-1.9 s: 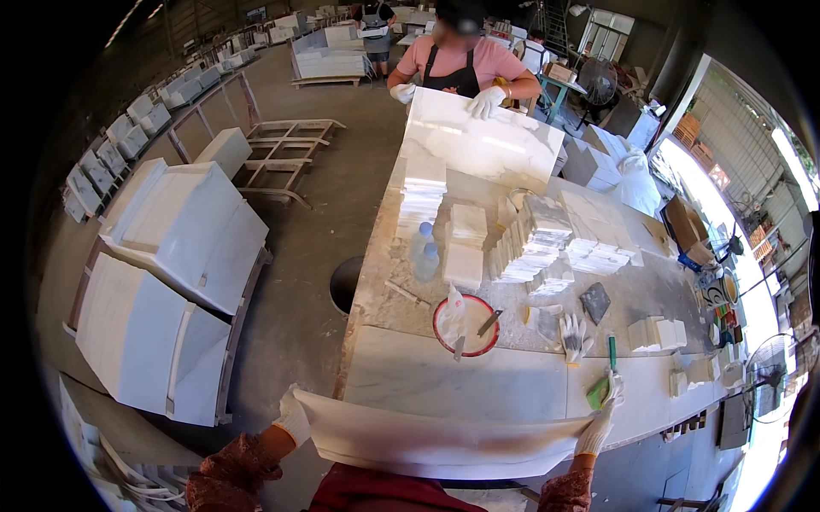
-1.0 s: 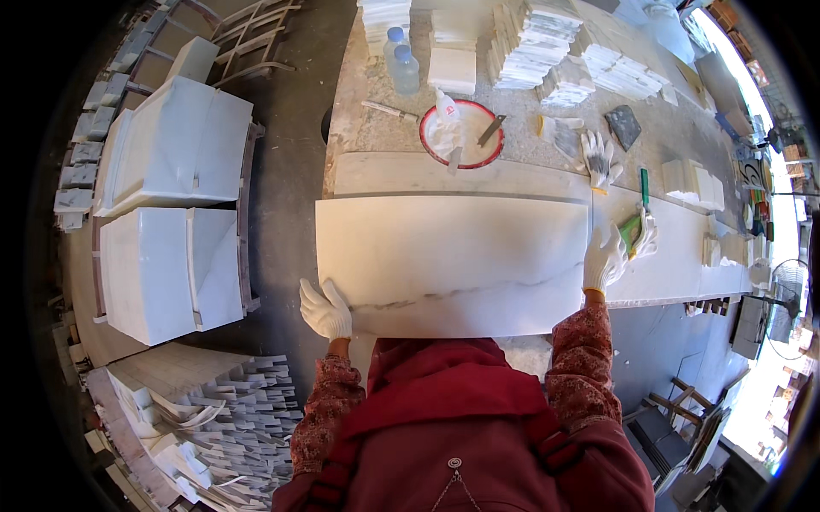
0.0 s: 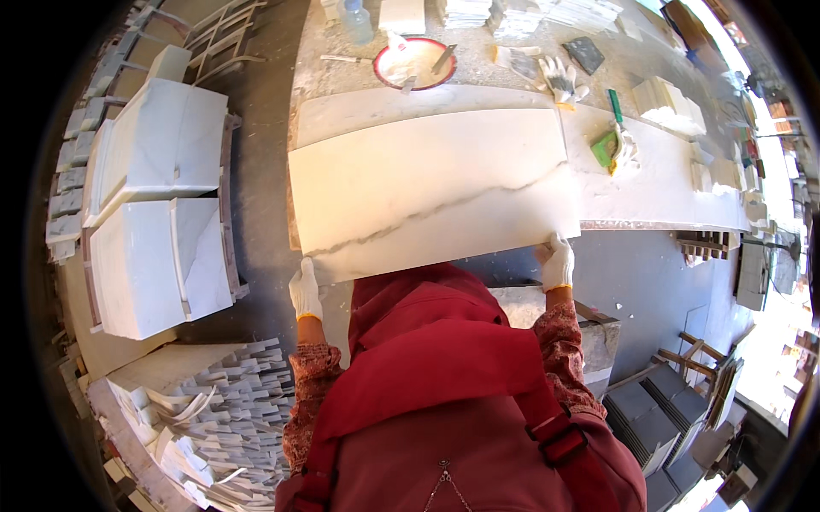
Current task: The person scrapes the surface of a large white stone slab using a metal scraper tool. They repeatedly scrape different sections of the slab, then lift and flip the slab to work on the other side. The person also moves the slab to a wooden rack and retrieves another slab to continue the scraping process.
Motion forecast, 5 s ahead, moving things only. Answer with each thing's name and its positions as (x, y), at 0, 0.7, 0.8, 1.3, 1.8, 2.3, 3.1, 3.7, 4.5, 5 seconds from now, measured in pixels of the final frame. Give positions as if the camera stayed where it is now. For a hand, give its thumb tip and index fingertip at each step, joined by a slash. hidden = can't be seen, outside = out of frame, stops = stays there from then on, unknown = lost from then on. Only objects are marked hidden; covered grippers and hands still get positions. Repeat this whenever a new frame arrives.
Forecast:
white marble slab with a grey vein: (436, 191) (446, 175) (447, 175) (433, 174) (428, 172) (437, 174) stops
white wiping rag: (625, 151) (624, 141) (628, 144) (582, 127) (512, 112) (315, 211) (312, 240) (640, 253) (593, 171) (553, 120)
left hand: (305, 255)/(314, 266) (317, 242)/(329, 256) (318, 243)/(331, 259) (321, 242)/(333, 255) (325, 240)/(343, 249) (319, 239)/(339, 248) (279, 259)/(296, 262) (282, 269)/(296, 265) (344, 208)/(325, 190) (338, 217)/(317, 197)
right hand: (554, 231)/(545, 230) (613, 147)/(630, 142) (613, 147)/(628, 141) (579, 143)/(584, 139) (489, 122)/(512, 102) (338, 214)/(329, 183) (331, 274)/(313, 257) (633, 250)/(640, 234) (355, 261)/(336, 241) (543, 123)/(558, 108)

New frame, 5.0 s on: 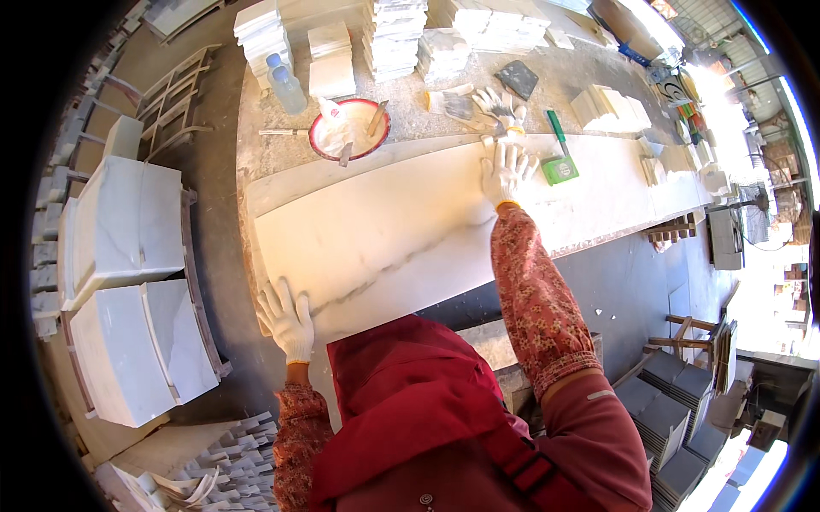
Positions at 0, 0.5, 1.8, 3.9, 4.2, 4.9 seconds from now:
white wiping rag: (493, 159) (462, 144) (503, 166) (549, 223) (560, 203) (580, 165)
left hand: (302, 297)/(278, 279) (302, 299)/(280, 282) (291, 305)/(265, 294) (292, 308)/(268, 292) (301, 308)/(280, 290) (289, 224)/(275, 203)
right hand: (484, 164)/(497, 144) (465, 164)/(466, 142) (474, 182)/(491, 162) (558, 254)/(556, 227) (561, 185)/(573, 155) (476, 231)/(483, 212)

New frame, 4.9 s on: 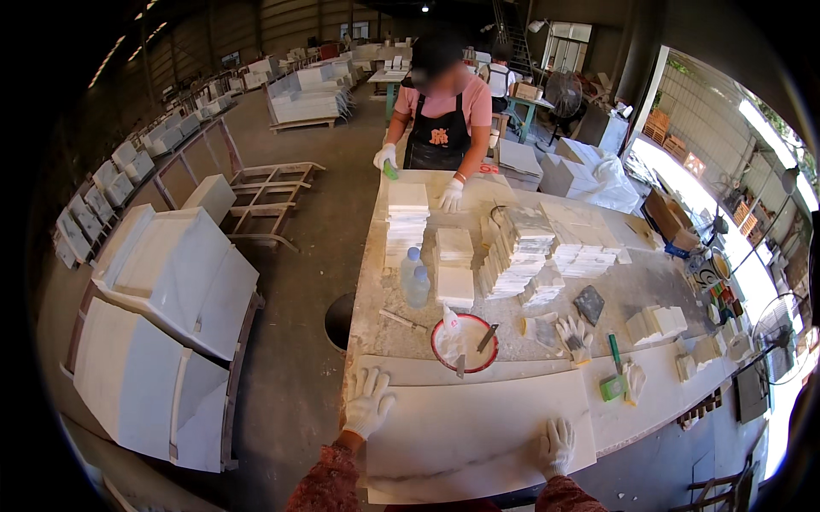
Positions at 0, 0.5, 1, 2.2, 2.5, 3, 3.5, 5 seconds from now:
small white glue bottle: (451, 320) (451, 320) (443, 313) (399, 462) (395, 464) (391, 455) (393, 452) (459, 445)
flat metal scraper blade: (460, 366) (460, 366) (460, 366) (470, 356) (477, 359) (469, 361) (475, 363) (488, 433)
left hand: (394, 402)/(386, 379) (435, 355)/(413, 342) (452, 316)/(445, 315) (402, 472)/(397, 458) (403, 472)/(398, 458) (398, 463)/(393, 451) (395, 459)/(392, 447) (457, 453)/(455, 434)
right hand: (544, 439)/(552, 424) (546, 438)/(552, 422) (547, 437)/(552, 422) (462, 354)/(468, 348) (484, 358)/(487, 362) (482, 358)/(483, 360) (487, 360)/(488, 360) (499, 437)/(507, 438)

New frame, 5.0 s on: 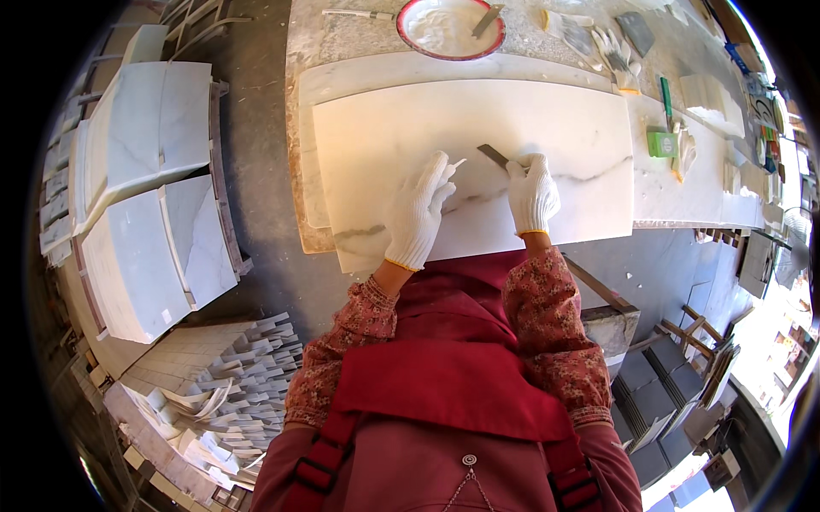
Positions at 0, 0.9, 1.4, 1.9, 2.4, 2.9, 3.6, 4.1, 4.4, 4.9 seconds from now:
small white glue bottle: (445, 174) (472, 162) (472, 161) (466, 159) (424, 147) (430, 147) (432, 141) (430, 140) (428, 141) (398, 140)
flat metal scraper blade: (495, 156) (529, 196) (526, 195) (535, 187) (485, 141) (489, 144) (491, 140) (491, 150) (494, 149) (511, 185)
left hand: (449, 185)/(442, 156) (467, 172)/(474, 156) (466, 172)/(475, 155) (466, 170)/(468, 147) (437, 157)/(421, 138) (441, 156)/(424, 135) (443, 152)/(424, 134) (443, 150)/(422, 131) (441, 151)/(421, 135) (413, 148)/(395, 131)
right hand: (510, 164)/(521, 166) (547, 207)/(549, 203) (544, 206)/(547, 203) (548, 203)/(550, 193) (509, 150)/(510, 145) (511, 155)/(508, 144) (506, 162)/(499, 135) (511, 175)/(500, 148) (513, 176)/(500, 148) (521, 205)/(522, 188)

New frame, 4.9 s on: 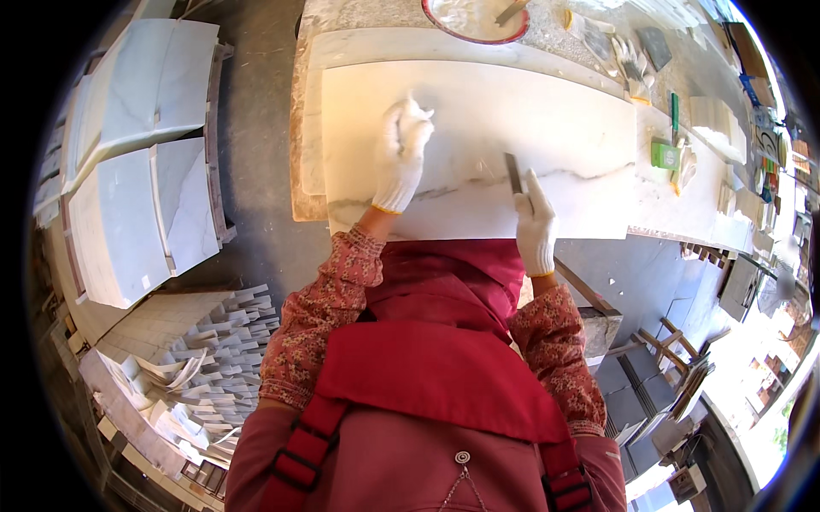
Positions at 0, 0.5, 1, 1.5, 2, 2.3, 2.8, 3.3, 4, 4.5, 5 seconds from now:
small white glue bottle: (409, 113) (251, 175) (254, 174) (314, 163) (325, 161) (334, 162) (361, 155) (385, 155) (458, 153) (475, 147) (479, 145)
flat metal scraper blade: (514, 174) (346, 175) (352, 156) (499, 45) (488, 37) (491, 35) (513, 148) (518, 159) (497, 137) (502, 195) (497, 193)
left hand: (422, 123)/(406, 104) (257, 171)/(246, 160) (249, 172)/(241, 155) (316, 161)/(313, 145) (326, 162)/(326, 147) (333, 159)/(329, 145) (359, 153)/(351, 135) (395, 161)/(384, 139) (457, 165)/(459, 141) (474, 155)/(483, 141) (474, 154)/(483, 138)
right hand: (523, 195)/(524, 179) (364, 192)/(362, 183) (365, 177)/(362, 174) (517, 60)/(514, 56) (505, 34)/(505, 40) (510, 38)/(507, 40) (534, 160)/(528, 155) (538, 172)/(536, 167) (516, 143)/(525, 144) (524, 205)/(525, 203) (518, 203)/(520, 199)

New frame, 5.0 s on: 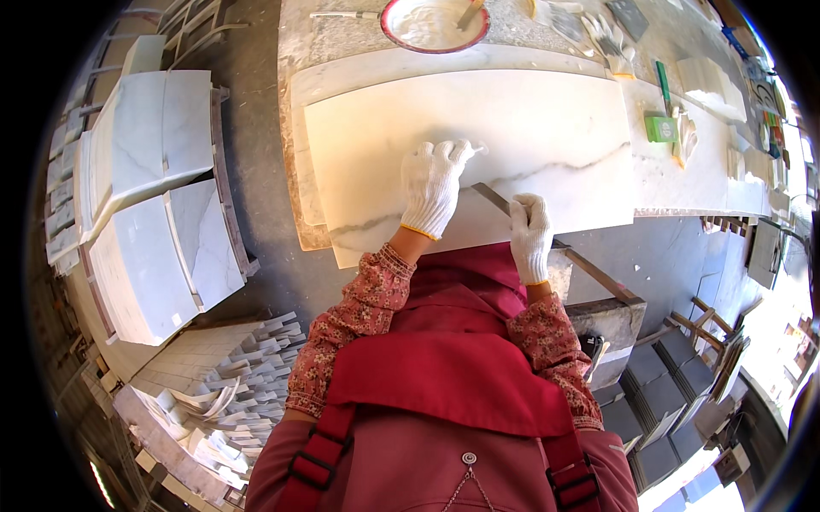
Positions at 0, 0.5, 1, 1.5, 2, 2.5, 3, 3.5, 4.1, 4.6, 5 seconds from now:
small white glue bottle: (464, 154) (464, 152) (447, 144) (424, 147) (425, 144) (424, 143) (421, 140) (421, 142) (412, 145) (244, 187) (290, 177)
flat metal scraper blade: (492, 197) (494, 197) (512, 158) (476, 147) (482, 122) (481, 127) (476, 143) (480, 133) (469, 148) (330, 209) (457, 44)
left hand: (461, 163)/(466, 146) (460, 162)/(467, 146) (453, 160)/(445, 134) (435, 159)/(418, 139) (434, 157)/(417, 136) (436, 156)/(418, 136) (432, 152)/(412, 135) (434, 154)/(414, 136) (420, 155)/(407, 139) (243, 186)/(241, 175) (301, 178)/(284, 164)
right hand: (514, 204)/(517, 200) (515, 203)/(516, 199) (520, 183)/(519, 178) (506, 144)/(501, 139) (503, 150)/(496, 125) (502, 157)/(492, 126) (500, 172)/(487, 145) (501, 167)/(490, 137) (494, 176)/(483, 148) (347, 216)/(345, 210) (478, 50)/(477, 49)

